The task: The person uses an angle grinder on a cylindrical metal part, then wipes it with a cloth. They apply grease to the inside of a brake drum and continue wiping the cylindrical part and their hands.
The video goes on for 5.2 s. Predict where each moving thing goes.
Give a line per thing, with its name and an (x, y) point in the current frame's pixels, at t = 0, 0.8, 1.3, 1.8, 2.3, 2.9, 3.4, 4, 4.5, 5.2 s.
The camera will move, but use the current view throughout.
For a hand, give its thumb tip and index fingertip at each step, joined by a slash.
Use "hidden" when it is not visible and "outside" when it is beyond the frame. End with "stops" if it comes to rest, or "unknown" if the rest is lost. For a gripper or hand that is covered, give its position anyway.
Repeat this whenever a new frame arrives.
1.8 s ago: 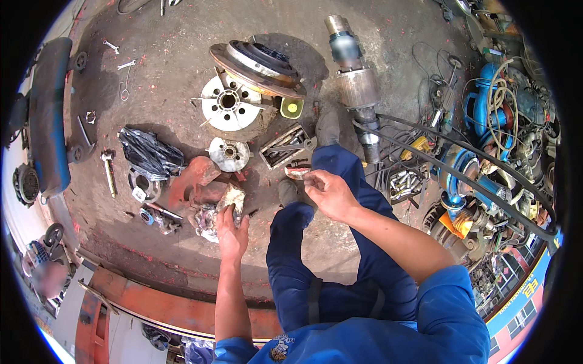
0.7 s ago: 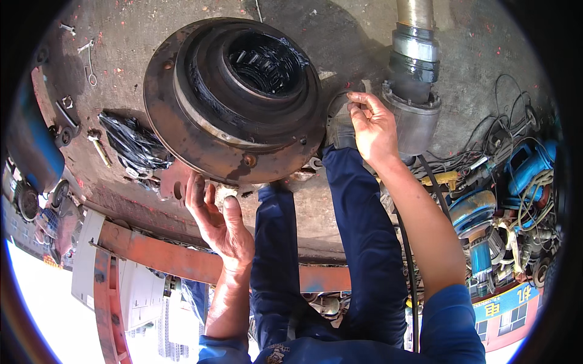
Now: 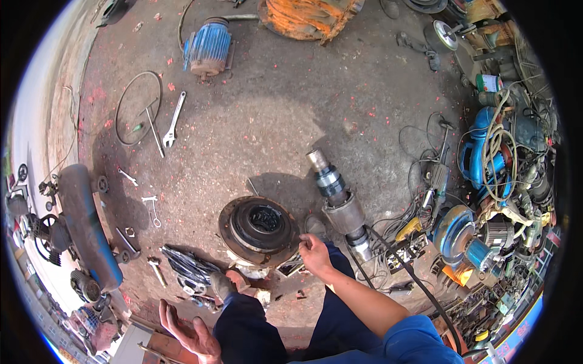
dark round metal brake drum: (260, 229) (260, 229) (260, 229) (259, 226) (252, 226) (252, 227) (249, 224) (251, 225) (253, 225) (255, 227)
thin metal ring: (297, 244) (255, 254) (231, 259) hidden hidden hidden hidden hidden hidden hidden
left hand: (198, 320)/(168, 305) (90, 237)/(88, 223) (99, 180)/(102, 167) (230, 148)/(240, 151) (268, 195)/(271, 202) (267, 202)/(269, 205) stops
right hand: (300, 243)/(301, 235) (312, 290)/(334, 276) (231, 262)/(242, 260) (268, 244)/(273, 251) (259, 253)/(265, 258) (252, 255)/(261, 258) (250, 260)/(258, 263) (252, 257)/(260, 260) (257, 256)/(264, 259) (263, 254)/(268, 258)

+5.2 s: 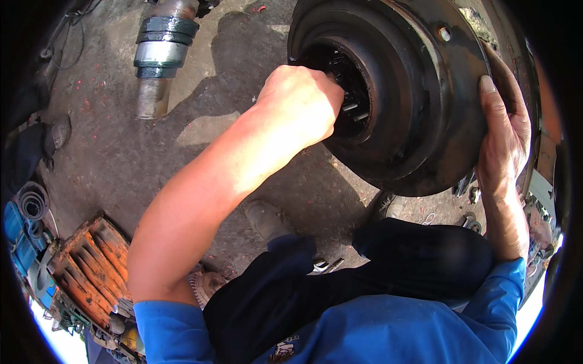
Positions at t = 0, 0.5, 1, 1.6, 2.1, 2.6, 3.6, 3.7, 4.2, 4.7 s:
dark round metal brake drum: (390, 93) (382, 101) (369, 131) (377, 116) (365, 105) (368, 92) (373, 100) (377, 98) (388, 101) hidden
left hand: (309, 108)/(310, 106) (305, 116)/(306, 112) (300, 135)/(305, 130) (311, 111)/(313, 106) (299, 117)/(300, 108) (305, 109)/(315, 100) (306, 108)/(320, 84) (303, 106)/(317, 81) (314, 103)/(322, 84) (316, 103)/(313, 91)
right hand: (488, 78)/(482, 50) (483, 79)/(478, 48) (487, 91)/(481, 58) (482, 79)/(478, 53) stops

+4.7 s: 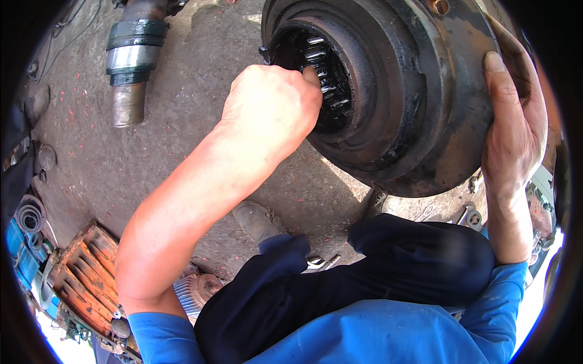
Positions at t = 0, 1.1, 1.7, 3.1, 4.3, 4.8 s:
dark round metal brake drum: hidden (383, 82) (373, 76) (368, 89) hidden hidden
left hand: (295, 96)/(292, 82) (303, 118)/(329, 112) (289, 103)/(306, 85) (287, 100)/(290, 83) (285, 93)/(292, 67) (271, 104)/(278, 96)

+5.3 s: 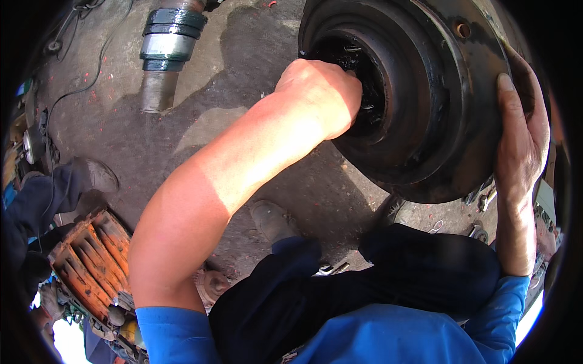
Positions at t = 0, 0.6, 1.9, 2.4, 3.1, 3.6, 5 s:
dark round metal brake drum: (405, 93) (418, 73) (406, 86) (400, 86) (402, 90) stops
left hand: (328, 104)/(329, 100) (342, 114)/(345, 108) (328, 112)/(334, 108) (322, 104)/(329, 99) (323, 114)/(325, 111) (322, 100)/(324, 96) (328, 118)/(340, 101)
right hand: (504, 77)/(502, 52) (518, 84)/(512, 49) (502, 70)/(502, 47) stops

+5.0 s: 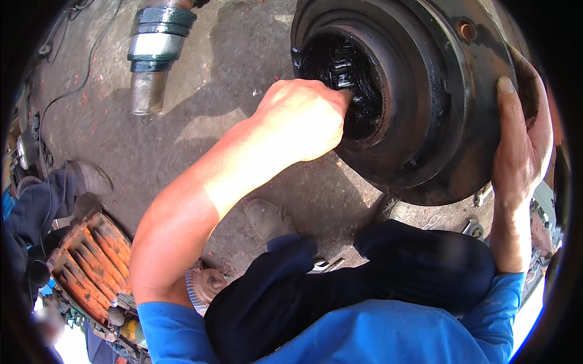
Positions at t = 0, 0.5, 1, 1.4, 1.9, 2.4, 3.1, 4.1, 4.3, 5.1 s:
left hand: (323, 119)/(336, 101) (323, 109)/(335, 95) (329, 119)/(346, 109) (328, 116)/(344, 106) (327, 105)/(334, 96) (329, 110)/(342, 104) (322, 122)/(338, 108) (334, 115)/(342, 112) (341, 129)/(354, 130) (317, 105)/(335, 91)

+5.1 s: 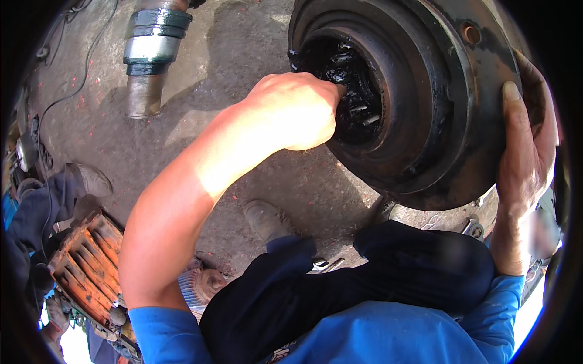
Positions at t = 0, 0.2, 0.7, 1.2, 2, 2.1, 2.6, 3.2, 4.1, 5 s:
dark round metal brake drum: (403, 96) (407, 98) (403, 97) (400, 96) (400, 99) (403, 97) (402, 99) (405, 104) (421, 125) (418, 140)
left hand: (314, 110)/(332, 94) (322, 110)/(340, 96) (323, 111)/(333, 98) (313, 112)/(317, 102) (315, 99)/(326, 76) (318, 101)/(328, 81) (318, 122)/(319, 118) (316, 108)/(322, 94) (287, 166)/(348, 145) (312, 203)/(327, 151)

